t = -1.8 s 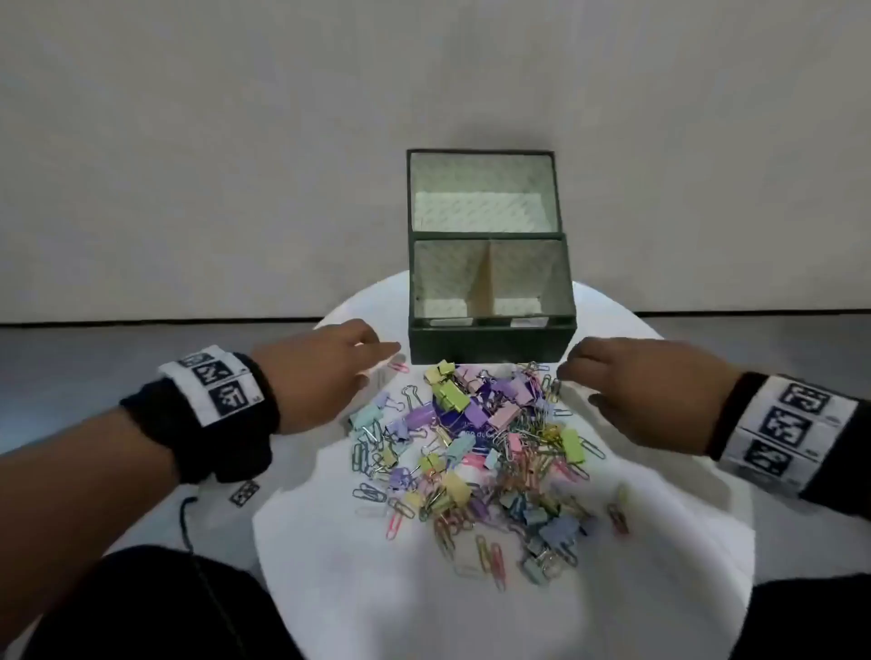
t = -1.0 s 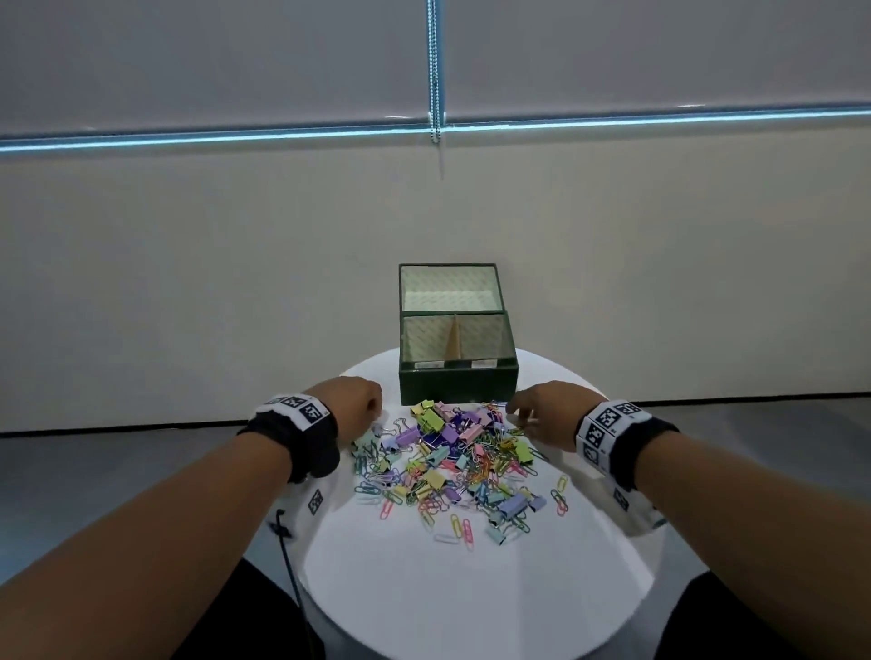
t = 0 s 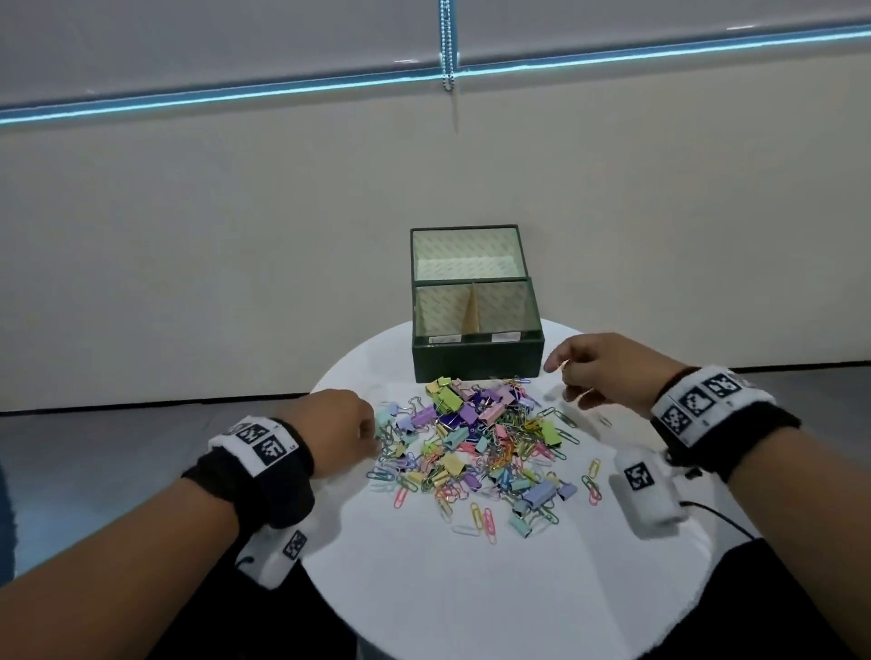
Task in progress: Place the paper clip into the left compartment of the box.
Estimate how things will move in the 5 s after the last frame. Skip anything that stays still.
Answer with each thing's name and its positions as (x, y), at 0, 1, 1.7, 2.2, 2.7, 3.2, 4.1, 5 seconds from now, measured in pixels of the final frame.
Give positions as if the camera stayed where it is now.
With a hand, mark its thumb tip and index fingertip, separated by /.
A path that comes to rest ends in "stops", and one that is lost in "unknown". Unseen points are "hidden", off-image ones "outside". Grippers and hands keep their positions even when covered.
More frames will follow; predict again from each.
red paper clip: (593, 495) (593, 495) (593, 495) (593, 495) (593, 495) hidden hidden (514, 312)
left hand: (384, 441)/(365, 443) (445, 314)/(444, 321) (459, 308)/(459, 314) (484, 315)/(514, 288) (416, 437)/(422, 440) (246, 407)/(267, 390) (393, 483)/(385, 482) (473, 314)/(467, 319)
right hand: (570, 372)/(553, 372) (557, 393)/(570, 390) (516, 289)/(493, 282) (566, 370)/(547, 362) (597, 480)/(575, 442) (600, 483)/(581, 480) (586, 481)/(585, 482) (521, 321)/(516, 308)

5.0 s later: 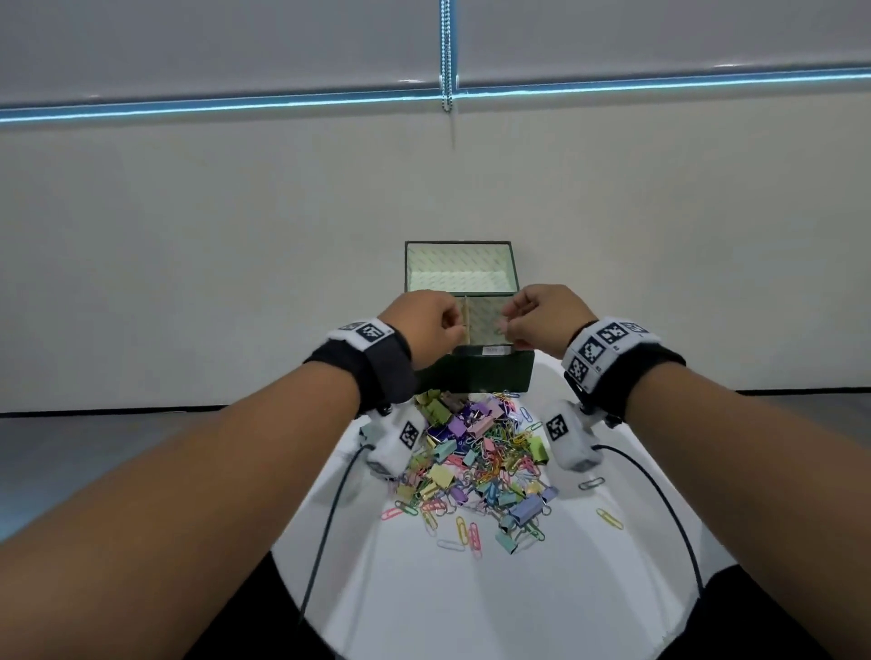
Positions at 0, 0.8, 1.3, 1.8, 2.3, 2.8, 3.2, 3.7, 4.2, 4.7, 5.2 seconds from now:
yellow paper clip: (610, 518) hidden hidden hidden hidden hidden hidden (534, 319) hidden hidden hidden
left hand: (463, 326)/(458, 330) (382, 498)/(373, 473) (390, 467)/(379, 469) (351, 435)/(363, 413) (358, 428)/(368, 423) (332, 425)/(360, 439) (403, 481)/(425, 461) (396, 436)/(388, 438) (469, 314)/(470, 317) (447, 370)/(452, 370) (370, 489)/(356, 473)
right hand: (511, 334)/(506, 322) (611, 510)/(612, 512) (575, 477)/(580, 473) (592, 449)/(596, 449) (602, 420)/(595, 430) (587, 438)/(590, 442) (562, 385)/(561, 385) (518, 310)/(506, 315) (532, 312)/(526, 320) (540, 426)/(520, 404) (543, 420)/(528, 421)

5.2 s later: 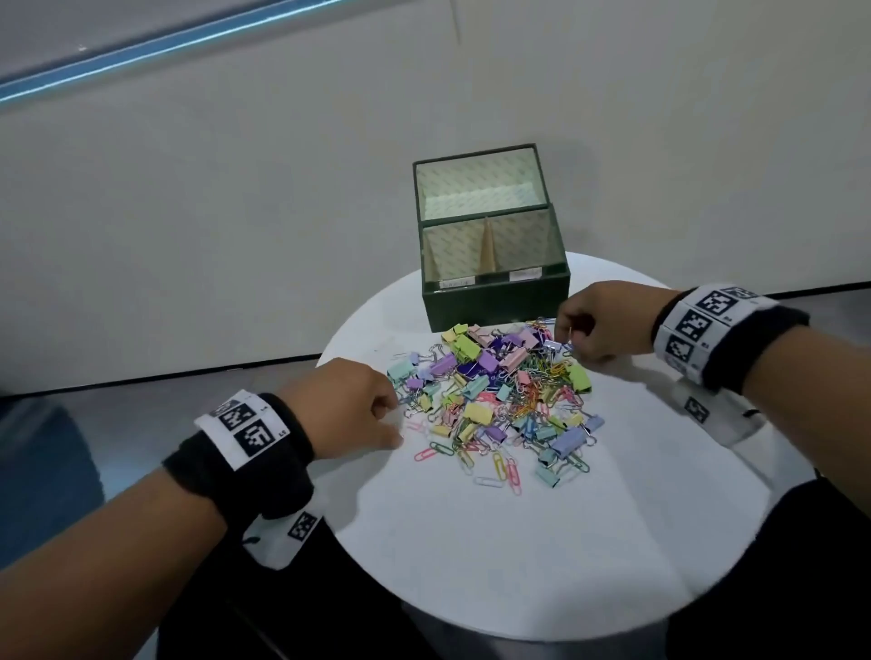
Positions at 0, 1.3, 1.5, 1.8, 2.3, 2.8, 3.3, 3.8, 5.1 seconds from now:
pale pink paper clip: (415, 426) (416, 407) (418, 358) (484, 259) hidden hidden hidden hidden hidden
left hand: (400, 431)/(385, 417) (407, 404)/(400, 411) (413, 365)/(404, 374) (475, 255)/(463, 269) (487, 233)/(501, 206) (432, 468)/(396, 436) (407, 405)/(404, 403) (420, 421)/(406, 411) (411, 394)/(417, 399)
right hand: (582, 345)/(565, 348) (581, 326)/(579, 333) (562, 329)/(567, 344) (554, 364)/(561, 368) (534, 238)/(544, 246) (557, 358)/(555, 361) (550, 372)/(542, 369) (562, 345)/(567, 361) (562, 375)/(557, 372)

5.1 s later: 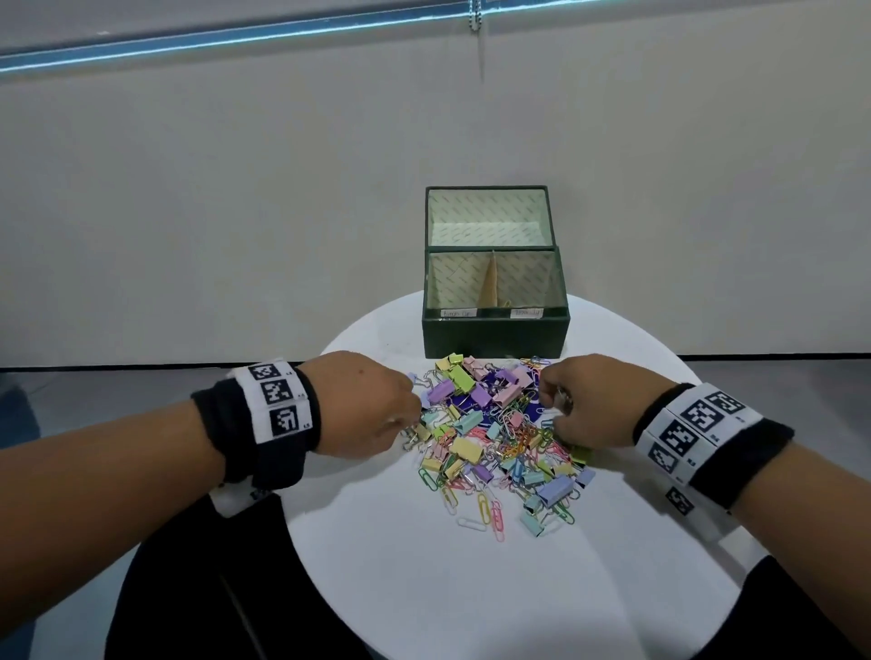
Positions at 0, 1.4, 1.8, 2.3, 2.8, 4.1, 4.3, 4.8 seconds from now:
left hand: (402, 420)/(407, 426) (419, 366)/(440, 354) (415, 387)/(439, 378) (443, 417)/(447, 392) (421, 393)/(437, 380) (482, 382)/(506, 378) (493, 384)/(524, 384) (520, 396)/(523, 396)
right hand: (555, 417)/(550, 413) (515, 269)/(520, 271) (540, 378)/(525, 371) (546, 389)/(542, 381) (544, 376)/(555, 376) (550, 376)/(551, 384) (568, 336)/(573, 349) (585, 421)/(637, 402)

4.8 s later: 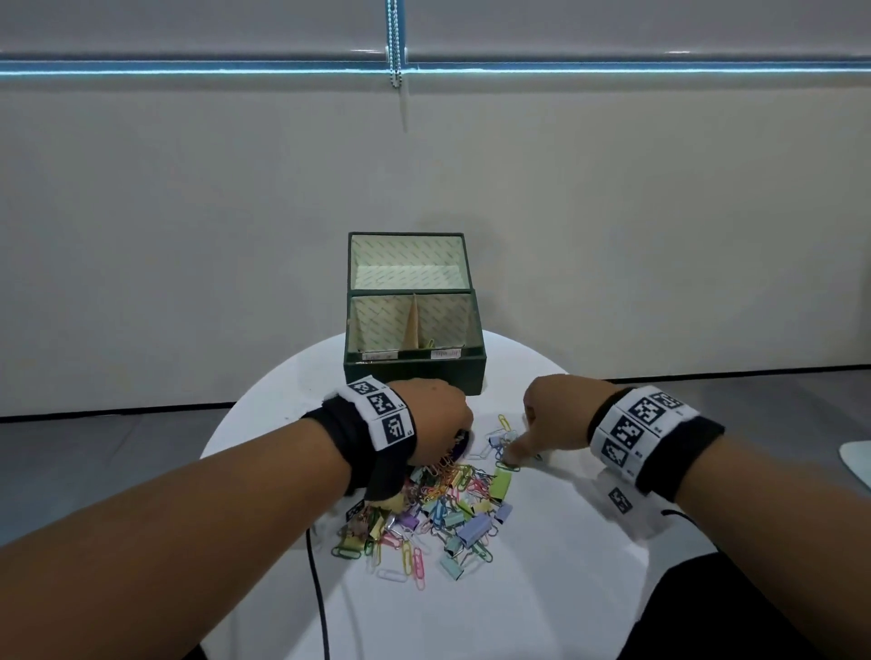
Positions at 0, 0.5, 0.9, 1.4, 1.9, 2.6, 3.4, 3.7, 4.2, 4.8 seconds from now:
left hand: (443, 436)/(446, 436) (437, 400)/(437, 402) (428, 336)/(429, 337) (424, 316)/(435, 319) (455, 445)/(487, 452) (464, 448)/(459, 444) (459, 447)/(461, 455) (468, 385)/(458, 393) (423, 312)/(436, 311) (480, 450)/(494, 460)
right hand: (503, 458)/(548, 436) (505, 433)/(518, 443) (483, 335)/(483, 342) (452, 308)/(442, 299) (510, 458)/(504, 446) (511, 431)/(512, 434) (517, 452)/(522, 457) (511, 402)/(522, 412) (458, 327)/(442, 302) (515, 421)/(511, 420)

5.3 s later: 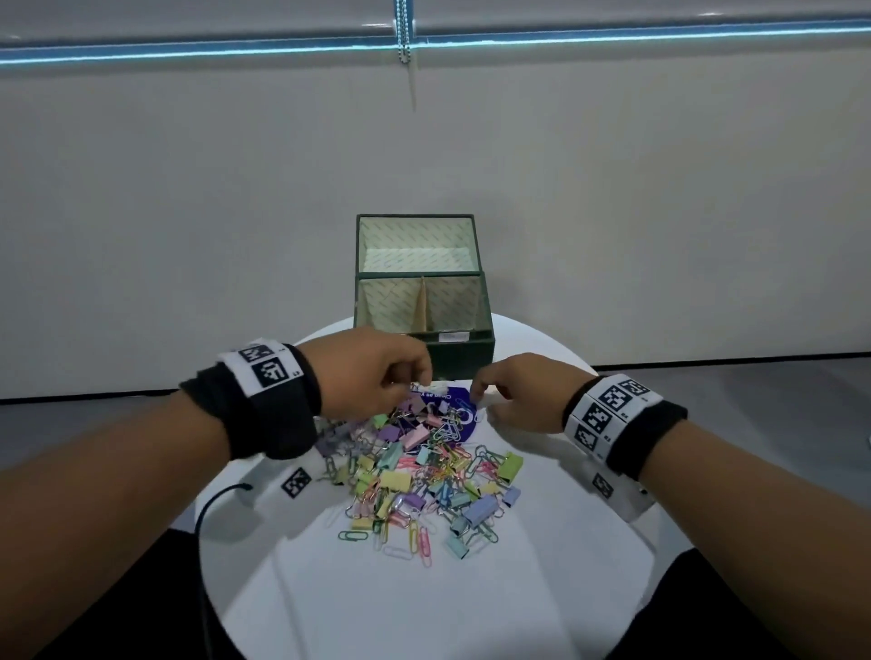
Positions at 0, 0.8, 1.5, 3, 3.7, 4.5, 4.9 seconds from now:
left hand: (409, 388)/(428, 388) (437, 417)/(435, 418) (436, 417)/(437, 422) (425, 445)/(453, 427) (423, 446)/(432, 440) (394, 421)/(387, 438) (399, 452)/(427, 432)
right hand: (487, 403)/(475, 406) (449, 408)/(464, 413) (473, 379)/(482, 381) (489, 416)/(488, 419) (455, 421)/(468, 434) (446, 435)/(436, 442) (464, 386)/(448, 379)

